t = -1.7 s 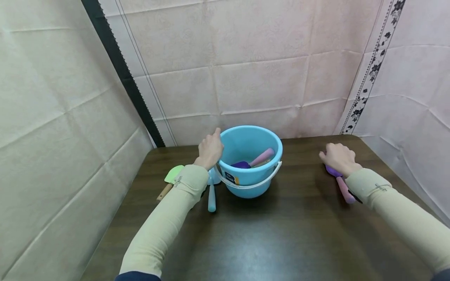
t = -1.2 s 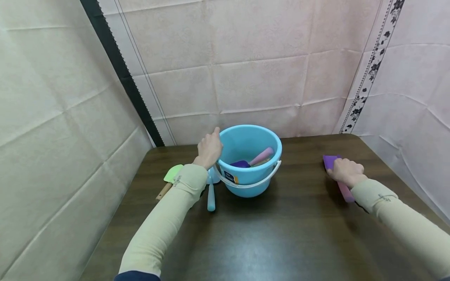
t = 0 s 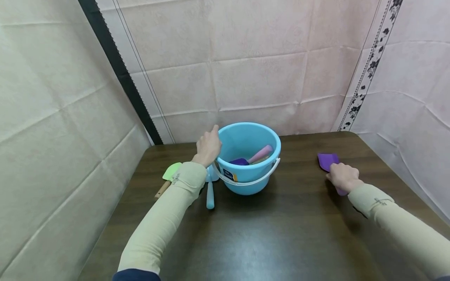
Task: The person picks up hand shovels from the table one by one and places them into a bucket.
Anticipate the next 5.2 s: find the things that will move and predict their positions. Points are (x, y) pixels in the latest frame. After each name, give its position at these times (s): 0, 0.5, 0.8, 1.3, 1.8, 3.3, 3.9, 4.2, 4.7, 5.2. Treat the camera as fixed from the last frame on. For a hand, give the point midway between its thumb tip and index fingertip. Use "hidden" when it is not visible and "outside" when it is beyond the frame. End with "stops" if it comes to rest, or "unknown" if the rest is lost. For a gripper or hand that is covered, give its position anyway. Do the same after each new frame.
purple shovel with pink handle: (333, 172) (328, 169) (326, 164) (324, 157) (320, 149) (281, 133) (253, 147) (250, 152) (248, 156) (246, 160)
right hand: (330, 177) (326, 173) (324, 167) (321, 160) (317, 151) (282, 135) (253, 146) (249, 151) (246, 157) (241, 162)

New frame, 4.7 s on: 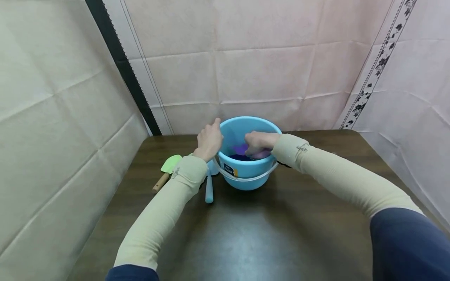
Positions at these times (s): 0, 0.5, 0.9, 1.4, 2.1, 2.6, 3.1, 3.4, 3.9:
light blue shovel: (210, 179) (210, 179) (210, 179) (210, 179) (210, 179) (210, 179) (208, 175) (207, 172) (204, 166)
left hand: (219, 127) (217, 128) (219, 126) (218, 127) (194, 138) (207, 180) (208, 184) (208, 181) (205, 174)
right hand: (247, 152) (242, 157) (251, 136) (268, 114) (263, 121) stops

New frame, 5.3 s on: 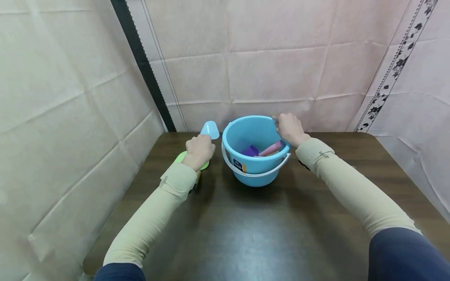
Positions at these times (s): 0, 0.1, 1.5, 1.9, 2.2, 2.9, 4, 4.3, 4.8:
light blue shovel: (206, 140) (206, 139) (227, 127) (243, 130) (251, 138) (251, 144) (250, 148) stops
left hand: (207, 148) (207, 147) (226, 134) (244, 138) (250, 143) (249, 144) (248, 148) (248, 140) (218, 121)

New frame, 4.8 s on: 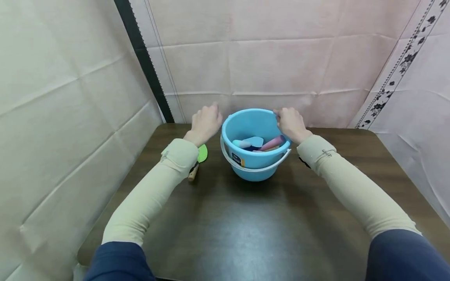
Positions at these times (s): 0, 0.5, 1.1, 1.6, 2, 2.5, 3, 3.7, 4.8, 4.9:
green pointed shovel with wooden handle: (198, 162) (198, 162) (196, 160) (196, 160) (197, 157) (197, 153) (197, 146) (197, 140) (201, 125) (203, 123)
left hand: (217, 113) (196, 150) (195, 169) (195, 168) (197, 165) (197, 160) (198, 154) (198, 146) (202, 132) (204, 130)

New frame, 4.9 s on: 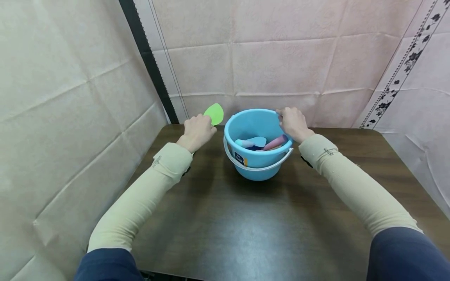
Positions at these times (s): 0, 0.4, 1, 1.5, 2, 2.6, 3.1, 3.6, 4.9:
green pointed shovel with wooden handle: (206, 123) (218, 119) (242, 124) (256, 131) (260, 137) (261, 141) stops
left hand: (207, 130) (219, 127) (245, 129) (260, 136) (262, 140) (262, 142) (262, 142) (251, 126) (178, 161)

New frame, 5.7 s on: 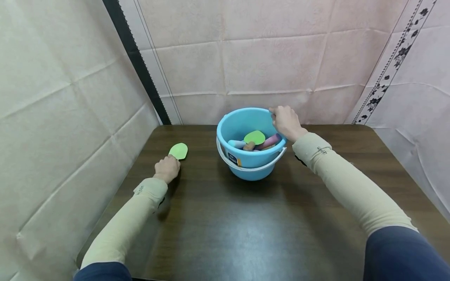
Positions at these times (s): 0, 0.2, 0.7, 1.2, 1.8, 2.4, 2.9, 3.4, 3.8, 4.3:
pale green shovel with wooden handle: (174, 158) (173, 157) (173, 151) (172, 143) (174, 132) (172, 129) (171, 124) (174, 121) (179, 118) (202, 114)
left hand: (171, 162) (172, 161) (172, 155) (171, 147) (172, 138) (171, 135) (170, 130) (174, 127) (177, 125) (199, 121)

